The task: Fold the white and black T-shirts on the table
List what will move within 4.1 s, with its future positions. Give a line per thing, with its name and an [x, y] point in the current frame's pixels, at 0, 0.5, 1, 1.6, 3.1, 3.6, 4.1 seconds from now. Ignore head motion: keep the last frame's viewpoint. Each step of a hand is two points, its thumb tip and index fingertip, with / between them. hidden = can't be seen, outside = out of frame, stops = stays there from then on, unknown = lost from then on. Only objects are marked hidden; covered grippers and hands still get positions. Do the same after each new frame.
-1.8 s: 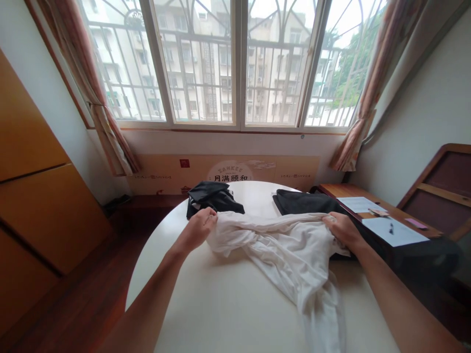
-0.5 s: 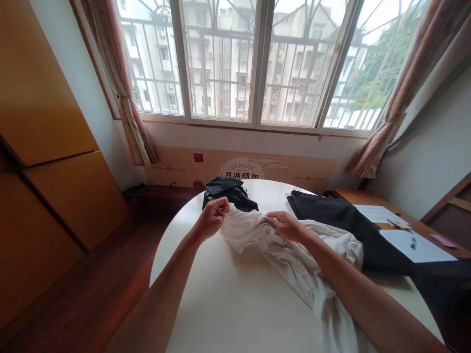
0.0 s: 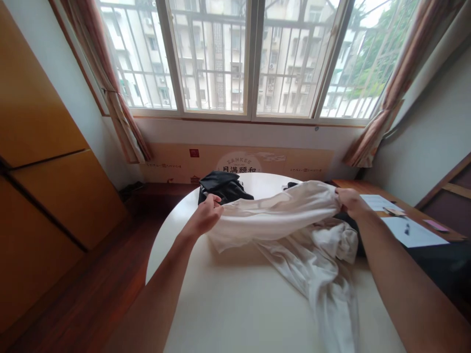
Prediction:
white T-shirt: [298, 235] [292, 243] [294, 231] [277, 219] [277, 264] [271, 251] [269, 247]
left hand: [221, 208]/[220, 204] [224, 202]/[223, 203] [251, 177]/[250, 172] [228, 248]/[232, 247] [211, 240]/[207, 251] [210, 184]/[209, 184] [209, 181]/[210, 177]
right hand: [327, 183]/[326, 189] [285, 208]/[285, 204] [280, 176]/[284, 170] [340, 252]/[319, 241] [354, 236]/[345, 238] [313, 195]/[315, 196] [325, 190]/[326, 187]

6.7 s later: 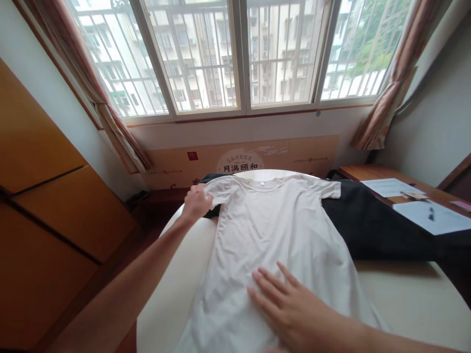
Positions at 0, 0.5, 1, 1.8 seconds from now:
left hand: [213, 198]/[209, 189] [206, 187]/[205, 187] [243, 184]/[244, 179] [250, 187]/[250, 180]

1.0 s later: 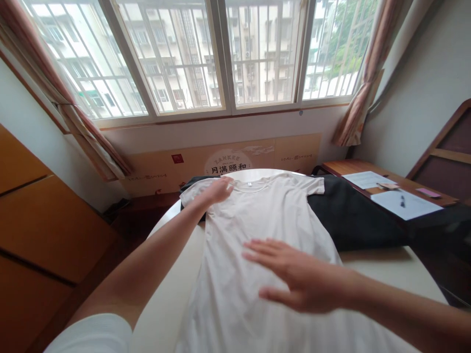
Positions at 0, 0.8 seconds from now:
right hand: [259, 292]/[241, 258] [260, 186]/[263, 180]

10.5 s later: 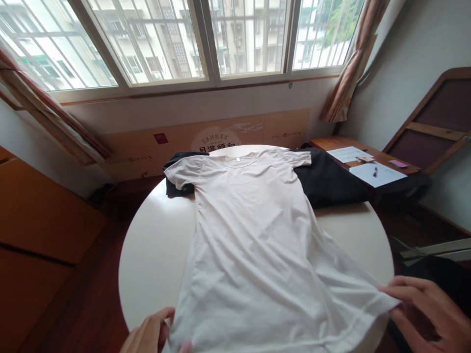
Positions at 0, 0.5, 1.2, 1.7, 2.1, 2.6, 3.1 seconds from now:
white T-shirt: hidden hidden [248, 214] [249, 210] [247, 212] [251, 210] [259, 209]

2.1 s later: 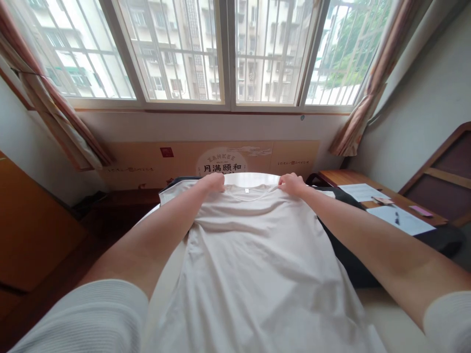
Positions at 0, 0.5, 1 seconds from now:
white T-shirt: [256, 263] [261, 260] [272, 259]
left hand: [227, 190]/[227, 185] [225, 181]/[224, 180] [266, 183]/[260, 178]
right hand: [279, 187]/[280, 187] [286, 184]/[285, 184] [301, 183]/[302, 180]

